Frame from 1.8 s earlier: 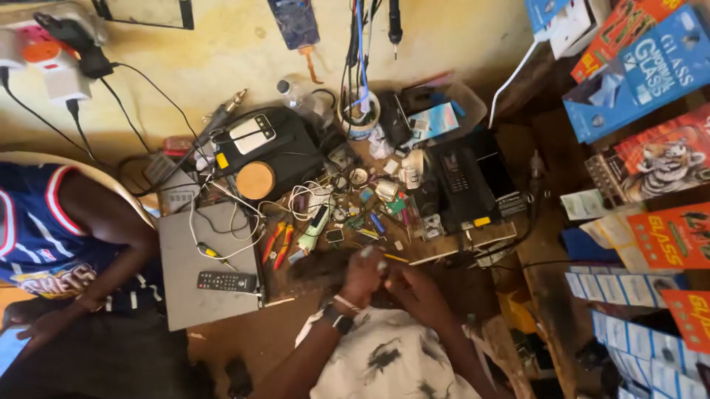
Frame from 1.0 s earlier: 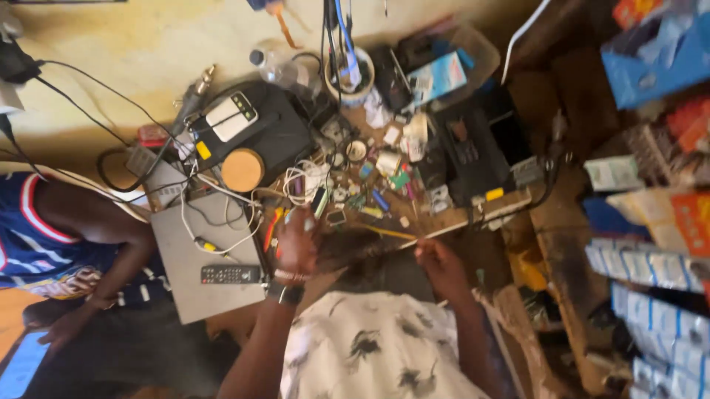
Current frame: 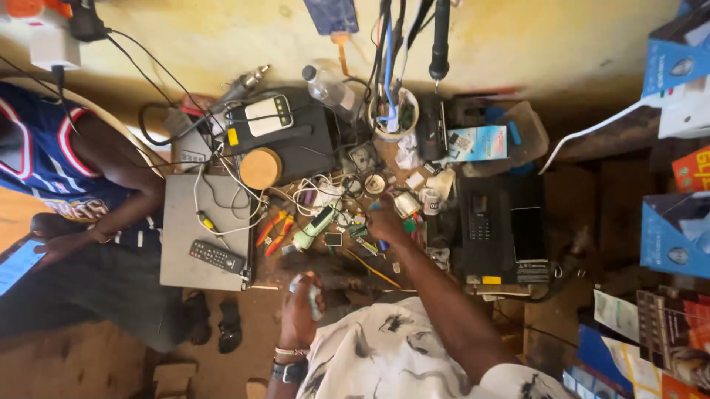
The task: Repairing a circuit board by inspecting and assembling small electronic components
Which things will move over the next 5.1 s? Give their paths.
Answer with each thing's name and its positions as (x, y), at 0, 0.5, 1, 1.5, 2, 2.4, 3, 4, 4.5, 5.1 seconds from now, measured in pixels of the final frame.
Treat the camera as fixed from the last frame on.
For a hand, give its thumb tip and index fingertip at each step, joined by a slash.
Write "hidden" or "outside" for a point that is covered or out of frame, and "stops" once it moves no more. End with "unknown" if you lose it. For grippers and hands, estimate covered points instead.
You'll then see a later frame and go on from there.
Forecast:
small light blue component: (312, 296) (355, 216) (339, 229) (346, 229) (349, 261) (321, 291) hidden (333, 280) (340, 287) (344, 294)
white and silver bulb base: (406, 205) (406, 205) (402, 204) (391, 219) (357, 230) (324, 263) (279, 277) stops
left hand: (311, 275)/(316, 281) (358, 208)/(361, 213) (352, 211)/(349, 218) (355, 211)/(354, 216) (356, 244)/(359, 249) (322, 268)/(325, 278) (299, 278)/(293, 282) (336, 284)/(333, 268) (338, 293)/(339, 278) (348, 303)/(347, 281)
right hand: (369, 221)/(371, 212) (380, 231)/(377, 227) (393, 218)/(395, 216) (390, 235)/(389, 230) (359, 256)/(363, 253) (358, 288)/(363, 287) (362, 254)/(363, 252) (370, 271)/(376, 264) (340, 256)/(333, 245) (349, 257)/(347, 253)

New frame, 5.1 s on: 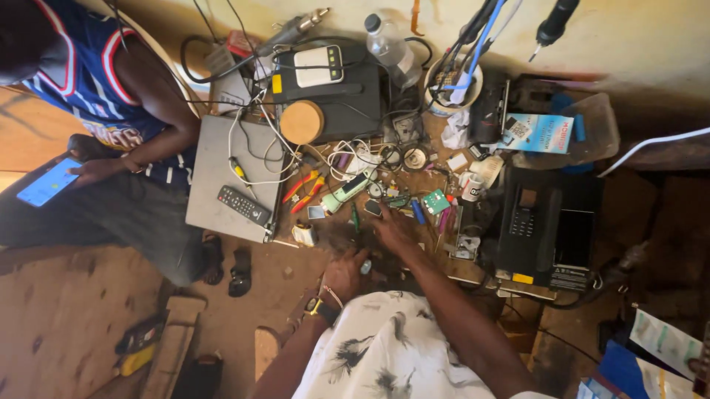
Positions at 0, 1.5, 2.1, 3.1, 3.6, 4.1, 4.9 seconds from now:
small light blue component: (366, 266) (305, 254) (312, 254) (328, 270) (328, 268) (328, 264) (376, 244)
left hand: (369, 276)/(371, 253) (320, 254)/(312, 232) (322, 257)/(319, 235) (335, 274)/(336, 253) (334, 273)/(337, 252) (334, 269)/(334, 246) (392, 249)/(390, 247)
right hand: (374, 230)/(372, 225) (354, 230)/(349, 221) (350, 228)/(354, 223) (354, 234)/(352, 219) (353, 232)/(351, 221) (353, 230)/(353, 226) (394, 253)/(393, 250)

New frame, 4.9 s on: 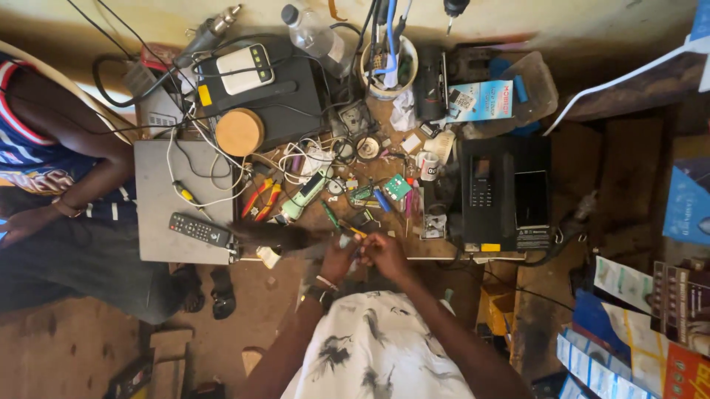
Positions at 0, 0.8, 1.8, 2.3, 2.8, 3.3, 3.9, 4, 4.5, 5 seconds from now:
small light blue component: (345, 243) (326, 244) (335, 242) (327, 246) (340, 237) (333, 241) (329, 246) (329, 244) (339, 242) (354, 241)
silver-backed phone screen: (435, 197) (435, 197) (435, 197) (435, 197) (435, 197) (435, 197) (435, 197) (435, 197) (410, 206) (407, 203)
left hand: (362, 244)/(360, 242) (347, 240)/(343, 246) (351, 241)/(352, 241) (340, 243)/(342, 246) (354, 234)/(355, 238) (348, 236)/(350, 243) (343, 241)/(347, 245) (345, 239)/(347, 245) (357, 236)/(357, 244) (372, 237)/(371, 246)
right hand: (365, 247)/(364, 245) (391, 239)/(391, 229) (376, 227)/(374, 215) (373, 221)/(374, 218) (391, 247)/(395, 243) (387, 211)/(387, 213) (408, 210)/(413, 197) (412, 215)/(417, 198) (416, 222)/(426, 208) (420, 217)/(419, 210)

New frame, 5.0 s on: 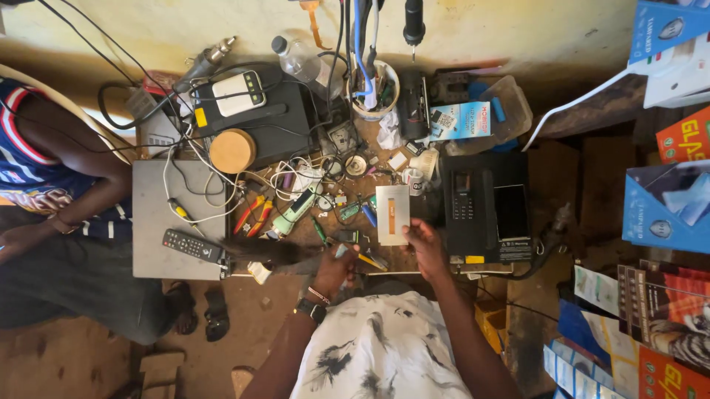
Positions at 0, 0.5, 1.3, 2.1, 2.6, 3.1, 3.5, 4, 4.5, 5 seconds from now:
small light blue component: (341, 252) (342, 254) (345, 254) (341, 249) (329, 251) (314, 262) (327, 259) (335, 253) (335, 271) (322, 261)
silver-backed phone screen: (393, 215) (399, 224) (508, 210) (508, 207) (511, 213) stops
green circuit board: (382, 201) (382, 201) (382, 201) (382, 201) (382, 201) (390, 221) (396, 236) (404, 255) hidden hidden
left hand: (357, 247)/(357, 256) (360, 250)/(359, 258) (364, 252)/(364, 257) (359, 247)/(360, 251) (343, 246)/(345, 257) (330, 255)/(332, 263) (340, 252)/(345, 261) (347, 245)/(353, 257) (331, 242)/(347, 259) (337, 256)/(339, 265)
right hand: (404, 228)/(404, 222) (423, 233)/(426, 227) (529, 230)/(532, 228) (509, 225)/(513, 220) (381, 224)/(383, 214) (380, 211)/(386, 195) (397, 241)/(399, 235) (405, 259)/(408, 257) (390, 231)/(393, 227) (378, 221)/(388, 215)

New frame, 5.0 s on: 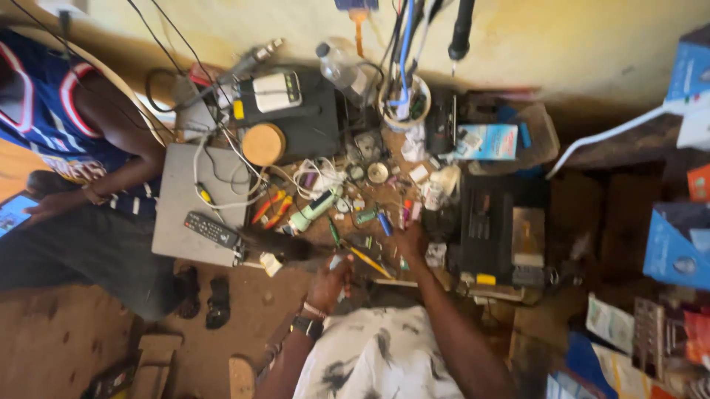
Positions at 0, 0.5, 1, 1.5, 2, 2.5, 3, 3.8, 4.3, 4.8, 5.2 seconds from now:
small light blue component: (336, 263) (362, 260) (375, 233) (374, 238) (339, 247) (369, 238) (344, 249) (360, 238) (333, 247) (320, 275) (326, 273)
metal tweezers: (402, 219) (400, 249) (399, 265) (452, 128) hidden hidden hidden hidden hidden hidden hidden
pink screwdriver with orange cap: (406, 213) (406, 213) (406, 213) (406, 213) (406, 213) (410, 214) (455, 132) hidden hidden hidden hidden
pink cylindrical battery: hidden hidden hidden hidden hidden hidden (399, 182) (399, 182) (399, 182) (386, 195) (383, 193)
left hand: (352, 259)/(353, 269) (378, 258)/(378, 266) (390, 229)/(390, 240) (390, 239)/(388, 243) (358, 242)/(361, 250) (385, 232)/(387, 242) (361, 246)/(365, 255) (373, 235)/(377, 241) (349, 240)/(356, 247) (335, 268)/(340, 270) (344, 270)/(348, 273)
right hand: (394, 231)/(404, 228) (401, 251)/(402, 252) (412, 284)/(406, 279) (458, 152)/(461, 138) (410, 210)/(406, 219) (401, 233)/(403, 227) (444, 140)/(469, 124) (375, 230)/(373, 229) (378, 214)/(375, 207) (385, 205)/(391, 196) (384, 199)/(393, 200)

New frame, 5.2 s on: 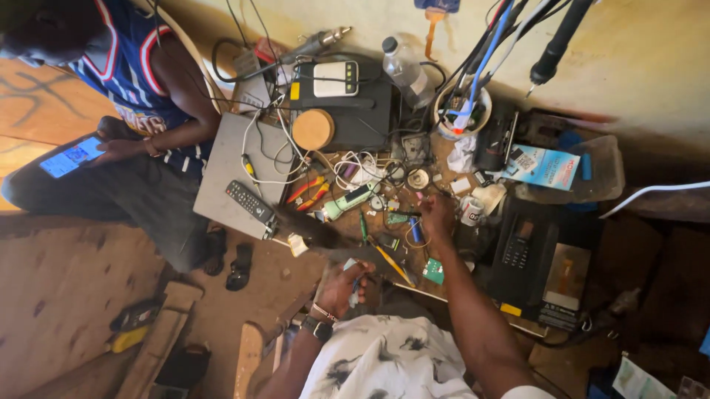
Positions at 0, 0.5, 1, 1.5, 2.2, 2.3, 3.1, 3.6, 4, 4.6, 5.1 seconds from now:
small light blue component: (349, 266) (357, 234) (395, 218) (384, 214) (385, 210) (387, 212) (387, 214) (380, 212) (389, 212) hidden hidden
pink cylindrical battery: (420, 197) (426, 218) (417, 222) (437, 212) (568, 174) (589, 165) (596, 160) stops
light blue screen box: (541, 167) (541, 167) (541, 167) (541, 167) (541, 167) (541, 167) (538, 167) (549, 164) (541, 170) (380, 199) (383, 207)
left hand: (368, 266)/(371, 270) (375, 235)/(378, 238) (413, 226)/(414, 227) (398, 219)/(400, 218) (403, 213)/(405, 214) (402, 215)/(404, 216) (399, 218)/(403, 220) (397, 213)/(397, 223) (406, 208)/(405, 219) (387, 185)/(375, 188) (387, 193)/(378, 195)
right hand: (420, 203)/(428, 205) (433, 221)/(436, 220) (432, 222)/(431, 220) (433, 217)/(432, 207) (568, 181)/(568, 178) (587, 177)/(584, 179) (557, 172)/(568, 172) (567, 171)/(581, 171) (552, 196)/(573, 194) (501, 201)/(504, 195) (522, 173)/(529, 168)

